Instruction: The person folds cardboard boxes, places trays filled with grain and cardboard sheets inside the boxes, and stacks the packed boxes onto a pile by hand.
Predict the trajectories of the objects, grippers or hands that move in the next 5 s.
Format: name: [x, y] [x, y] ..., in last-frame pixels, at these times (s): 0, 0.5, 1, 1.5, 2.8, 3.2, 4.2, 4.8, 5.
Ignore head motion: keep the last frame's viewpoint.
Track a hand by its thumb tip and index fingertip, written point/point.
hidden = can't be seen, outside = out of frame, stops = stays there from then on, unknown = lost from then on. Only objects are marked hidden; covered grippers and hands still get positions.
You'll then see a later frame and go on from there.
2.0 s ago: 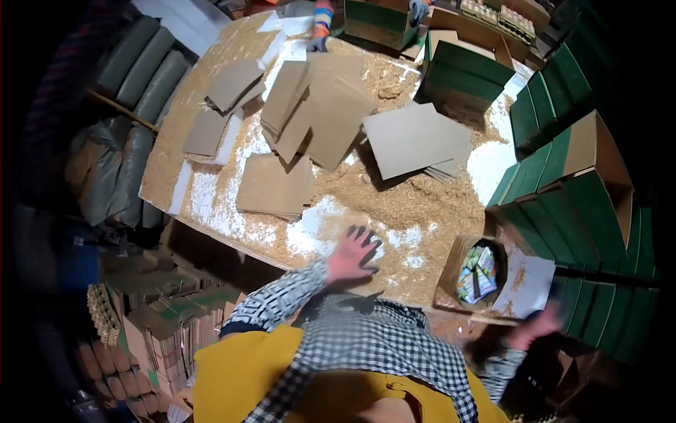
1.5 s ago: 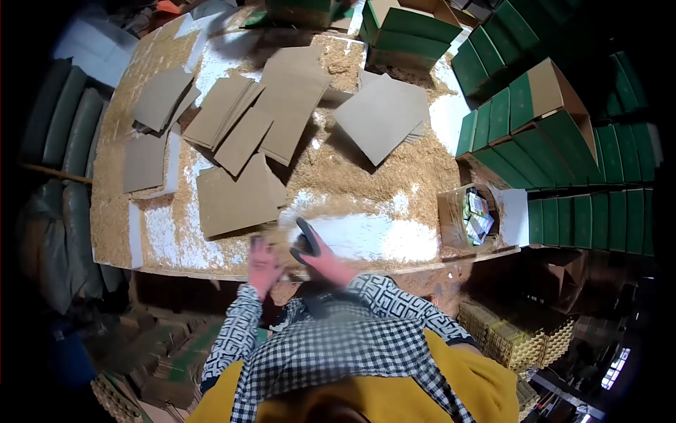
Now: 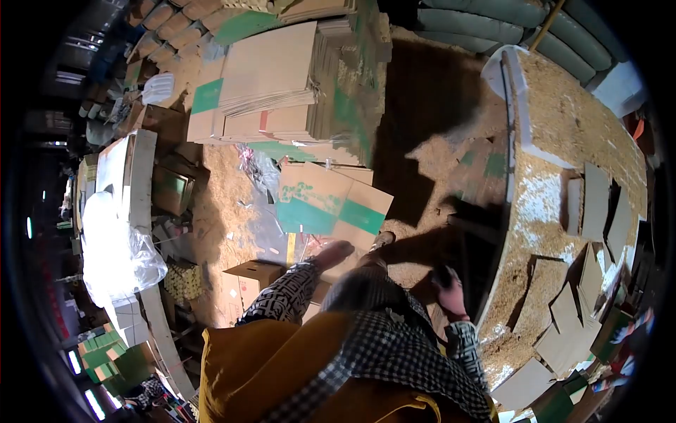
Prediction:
green and brown cardboard box: [333, 203] [337, 201] [333, 206] [331, 227] [527, 359] [560, 413] [550, 379] [553, 376] [555, 377]
left hand: [353, 252]/[350, 249] [278, 204]/[276, 206] [275, 204]/[276, 216] [265, 233]/[263, 229] [552, 293]/[555, 271] [608, 342]/[612, 323] [563, 332]/[566, 319] [578, 288]/[575, 272] [571, 205]/[566, 186]
right hand: [433, 279]/[443, 265] [376, 230]/[385, 222] [363, 203]/[367, 196] [377, 233]/[391, 217] [506, 376]/[502, 384] outside/[535, 422] [483, 410]/[511, 404] [531, 394]/[539, 402] [532, 394]/[544, 403]

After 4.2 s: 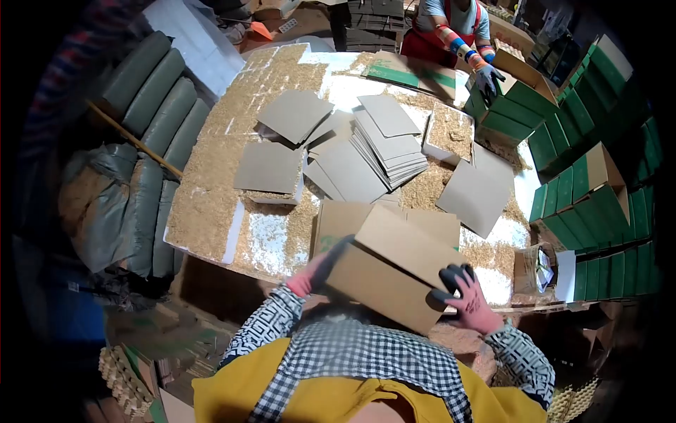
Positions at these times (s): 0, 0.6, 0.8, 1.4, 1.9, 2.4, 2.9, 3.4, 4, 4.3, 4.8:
green and brown cardboard box: [393, 270] [403, 252] [409, 248] [408, 248] [414, 244] [407, 244] [403, 242] [405, 240] [412, 241] [413, 266] [376, 252]
white foam tray of grain: [271, 185] [271, 185] [271, 185] [281, 174] [297, 173] [306, 179] [311, 166] [319, 172] [294, 165] [417, 176] [452, 257]
left hand: [344, 257]/[346, 235] [316, 223]/[309, 219] [270, 205]/[258, 209] [269, 175]/[279, 167] [299, 175]/[274, 175] [290, 180]/[275, 188] [343, 150]/[327, 135] [299, 166]/[290, 166] [252, 175]/[264, 167] [348, 178]/[357, 172] [360, 206]/[364, 199]
right hand: [449, 318]/[439, 293] [450, 239]/[470, 210] [449, 239]/[469, 206] [448, 238]/[468, 205] [447, 232]/[468, 202] [449, 233]/[464, 200] [446, 229]/[461, 196] [445, 228]/[463, 197] [439, 225]/[449, 198] [500, 205]/[467, 190] [503, 261]/[514, 233]

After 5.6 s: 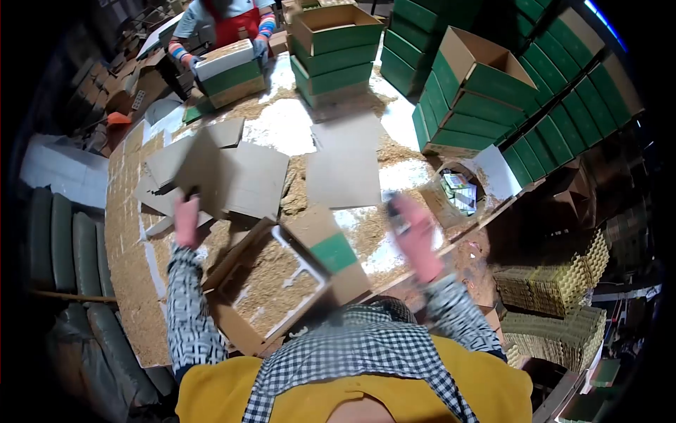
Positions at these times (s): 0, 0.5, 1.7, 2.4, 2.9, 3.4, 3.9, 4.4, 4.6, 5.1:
green and brown cardboard box: [266, 288] [266, 288] [266, 288] [266, 288] [266, 288] [252, 293] [449, 114] [515, 53] [499, 47] [390, 47]
green and brown cardboard box: [330, 254] [330, 254] [330, 254] [330, 254] [330, 254] [330, 254] [330, 254] [330, 254] [330, 254] [279, 280]
grey-brown cardboard sheet: [199, 169] [177, 248] [156, 276] [186, 287] [248, 292] [255, 298] [417, 119] hidden hidden hidden
small printed card: hidden hidden [483, 175] [290, 292] hidden hidden hidden hidden hidden hidden
left hand: [200, 196]/[197, 192] [184, 283]/[171, 273] [174, 323]/[163, 314] [216, 327]/[192, 313] [296, 308]/[286, 289] [253, 314]/[227, 299] [318, 166]/[317, 148] [476, 98]/[462, 75] [454, 110]/[431, 83] [228, 301]/[218, 301]
right hand: [391, 216]/[399, 198] [465, 188]/[472, 177] [483, 183]/[486, 179] [302, 267]/[282, 240] [287, 288]/[272, 275] [290, 271]/[275, 243] [503, 139]/[490, 112] [542, 101]/[539, 94] [542, 88]/[541, 88] [310, 248]/[328, 222]

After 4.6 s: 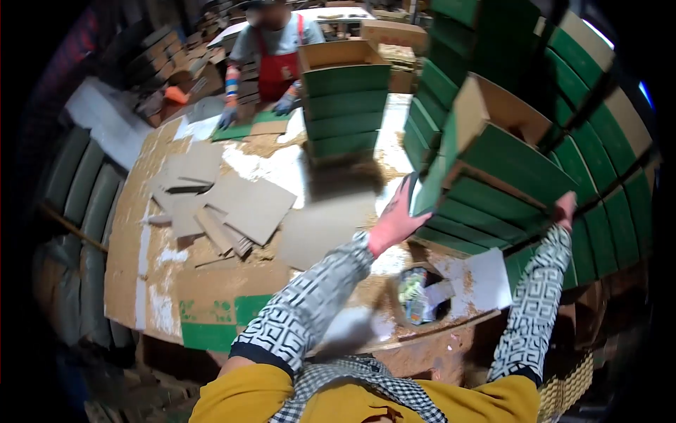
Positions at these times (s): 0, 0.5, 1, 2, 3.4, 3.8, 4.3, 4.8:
green and brown cardboard box: [502, 143] [167, 212] stops
green and brown cardboard box: [227, 309] [211, 308] [161, 287] [182, 307] [191, 319] [193, 299] [219, 304] [219, 304]
white foam tray of grain: [125, 291] [125, 291] [125, 291] [125, 291] [230, 238] [252, 291] [240, 297] [230, 300]
grey-brown cardboard sheet: [187, 217] [187, 217] [187, 217] [187, 217] [187, 217] [187, 217] [186, 218] [137, 258]
left hand: [422, 215]/[407, 177] [183, 304]/[178, 300] [143, 267]/[144, 261] [152, 307]/[154, 288] [150, 264]/[156, 256] [163, 267]/[166, 258] [178, 228]/[179, 226] [130, 293]/[127, 285]
right hand: [565, 195]/[564, 195] [254, 296]/[277, 280] [249, 243]/[254, 241] [256, 283]/[253, 275] [226, 263]/[228, 249] [231, 324]/[248, 299] [224, 307]/[233, 289] [422, 305]/[441, 295]

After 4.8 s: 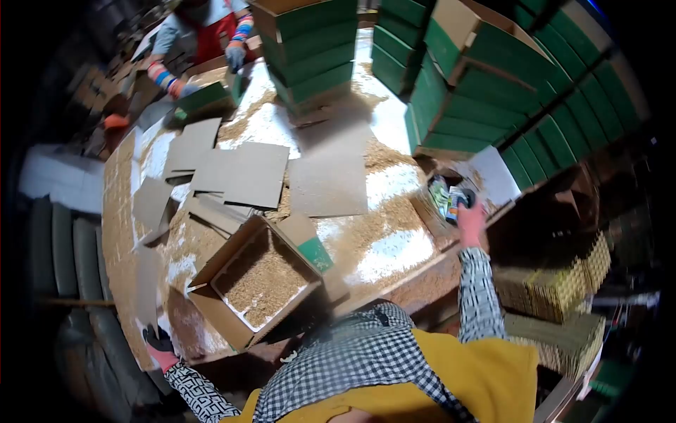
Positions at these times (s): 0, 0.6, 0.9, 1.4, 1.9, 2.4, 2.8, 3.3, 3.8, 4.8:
green and brown cardboard box: [257, 283] [257, 283] [257, 283] [258, 286] [582, 28] [528, 32] [480, 9] stops
green and brown cardboard box: [312, 254] [312, 254] [312, 254] [312, 254] [312, 254] [312, 254] [272, 282] [239, 277] [263, 291] [246, 283]
grey-brown cardboard sheet: [147, 288] [225, 291] [244, 292] [242, 297] hidden hidden hidden hidden hidden hidden
left hand: [156, 330]/[149, 323] [242, 328]/[230, 315] [203, 333]/[187, 310] [234, 305]/[225, 298] [486, 30]/[450, 8] [478, 74]/[453, 34] [217, 283]/[200, 293] [157, 307]/[162, 295] [259, 359]/[256, 337] [160, 299]/[160, 305]
right hand: [458, 206]/[471, 192] [251, 289]/[231, 262] [276, 297]/[276, 280] [275, 275]/[284, 236] [611, 81]/[606, 65] [562, 77]/[555, 71] [356, 250]/[351, 230] [284, 192]/[283, 193] [259, 260]/[235, 225] [244, 260]/[230, 221]

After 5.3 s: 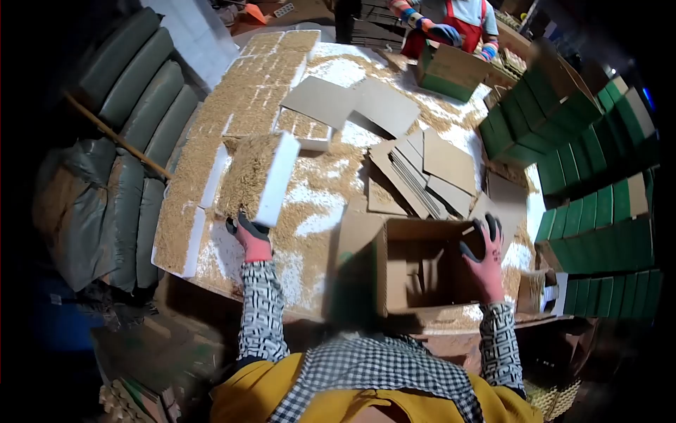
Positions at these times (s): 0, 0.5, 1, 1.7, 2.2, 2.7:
green and brown cardboard box: [428, 270] [448, 303] [434, 330] [443, 285] stops
white foam tray of grain: [257, 178] [453, 223] [453, 282] [452, 285] [452, 285] hidden
grey-brown cardboard sheet: [449, 161] [449, 161] [449, 161] [448, 168] [394, 174] [458, 292]
left hand: [238, 208]/[237, 203] [400, 250]/[388, 226] [382, 273]/[400, 268] [442, 202]/[451, 196] [383, 212]/[375, 190] [429, 300]/[428, 283]
right hand: [464, 248]/[480, 221] [508, 257]/[502, 238] [494, 311]/[501, 285] [547, 289]/[558, 284] [560, 284]/[561, 278] [511, 294]/[517, 271]

